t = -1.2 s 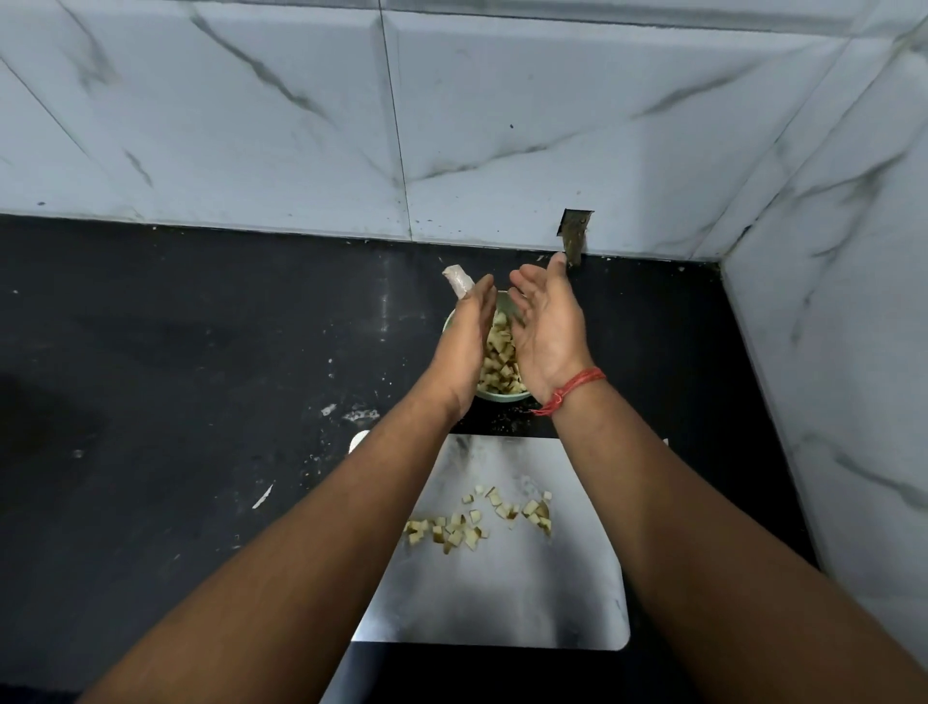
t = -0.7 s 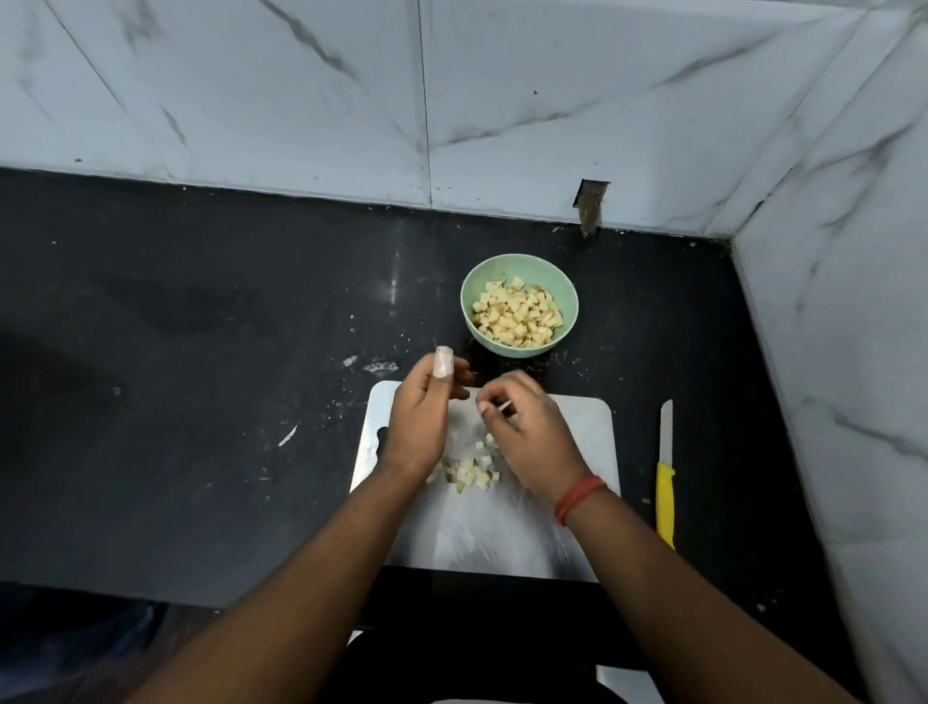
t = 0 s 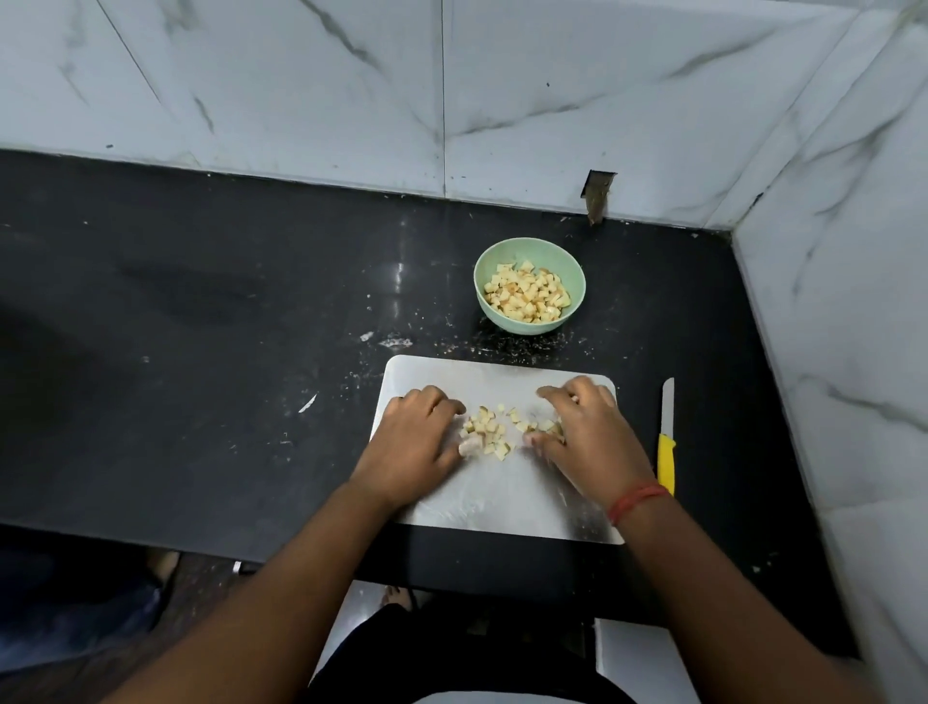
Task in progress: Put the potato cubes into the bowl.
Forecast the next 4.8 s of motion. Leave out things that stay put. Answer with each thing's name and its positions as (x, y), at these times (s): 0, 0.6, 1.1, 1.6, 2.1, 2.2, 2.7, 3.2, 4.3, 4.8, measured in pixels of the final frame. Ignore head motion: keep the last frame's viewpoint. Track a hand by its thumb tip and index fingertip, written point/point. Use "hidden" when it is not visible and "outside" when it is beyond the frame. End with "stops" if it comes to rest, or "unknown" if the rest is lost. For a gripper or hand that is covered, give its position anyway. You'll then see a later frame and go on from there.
handful of potato cubes: (508, 427) (495, 434) (494, 430) (517, 407) (536, 276) (538, 275) hidden hidden hidden hidden
small bunch of potato cubes: hidden hidden hidden (500, 431) (500, 431) (500, 431) (500, 431) (500, 431) (505, 427) (546, 270)
left hand: (466, 436)/(457, 413) (486, 460)/(474, 421) (476, 433)/(468, 425) (505, 396)/(487, 404) (532, 264)/(521, 274) (528, 265)/(523, 271) (516, 302)/(513, 292) (481, 446)/(469, 410) (470, 431)/(474, 424) (529, 282)/(528, 276)
right hand: (528, 433)/(540, 392) (497, 448)/(486, 410) (512, 435)/(501, 426) (524, 407)/(520, 400) (549, 288)/(536, 284) (552, 283)/(539, 279) (555, 312)/(540, 308) (498, 456)/(500, 406) (511, 419)/(503, 418) (552, 277)/(545, 261)

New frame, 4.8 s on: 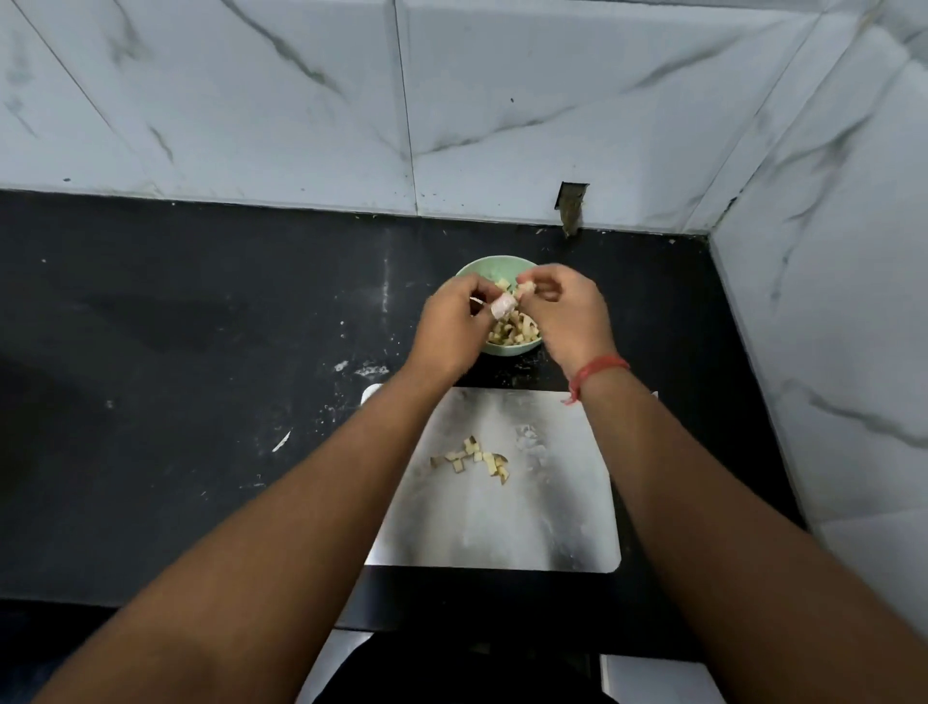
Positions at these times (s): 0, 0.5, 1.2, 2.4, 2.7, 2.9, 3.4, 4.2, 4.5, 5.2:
small bunch of potato cubes: (478, 459) (478, 459) (486, 475) (508, 291) hidden hidden hidden hidden hidden hidden
single potato cube: hidden hidden hidden (488, 468) (488, 468) (488, 468) (486, 476) (513, 360) (517, 307) hidden
left hand: (502, 305)/(501, 299) (461, 452)/(454, 433) (455, 470)/(459, 459) (492, 263)/(492, 283) (487, 268)/(487, 281) (474, 362)/(476, 361) (441, 470)/(449, 456) (478, 371)/(469, 370) (475, 323)/(487, 312) (460, 403)/(456, 397)
right hand: (525, 298)/(518, 283) (488, 435)/(475, 428) (503, 477)/(485, 466) (517, 289)/(512, 284) (527, 299)/(510, 297) (507, 382)/(494, 380) (494, 473)/(481, 468) (523, 356)/(516, 354) (528, 315)/(513, 308) (493, 417)/(484, 415)

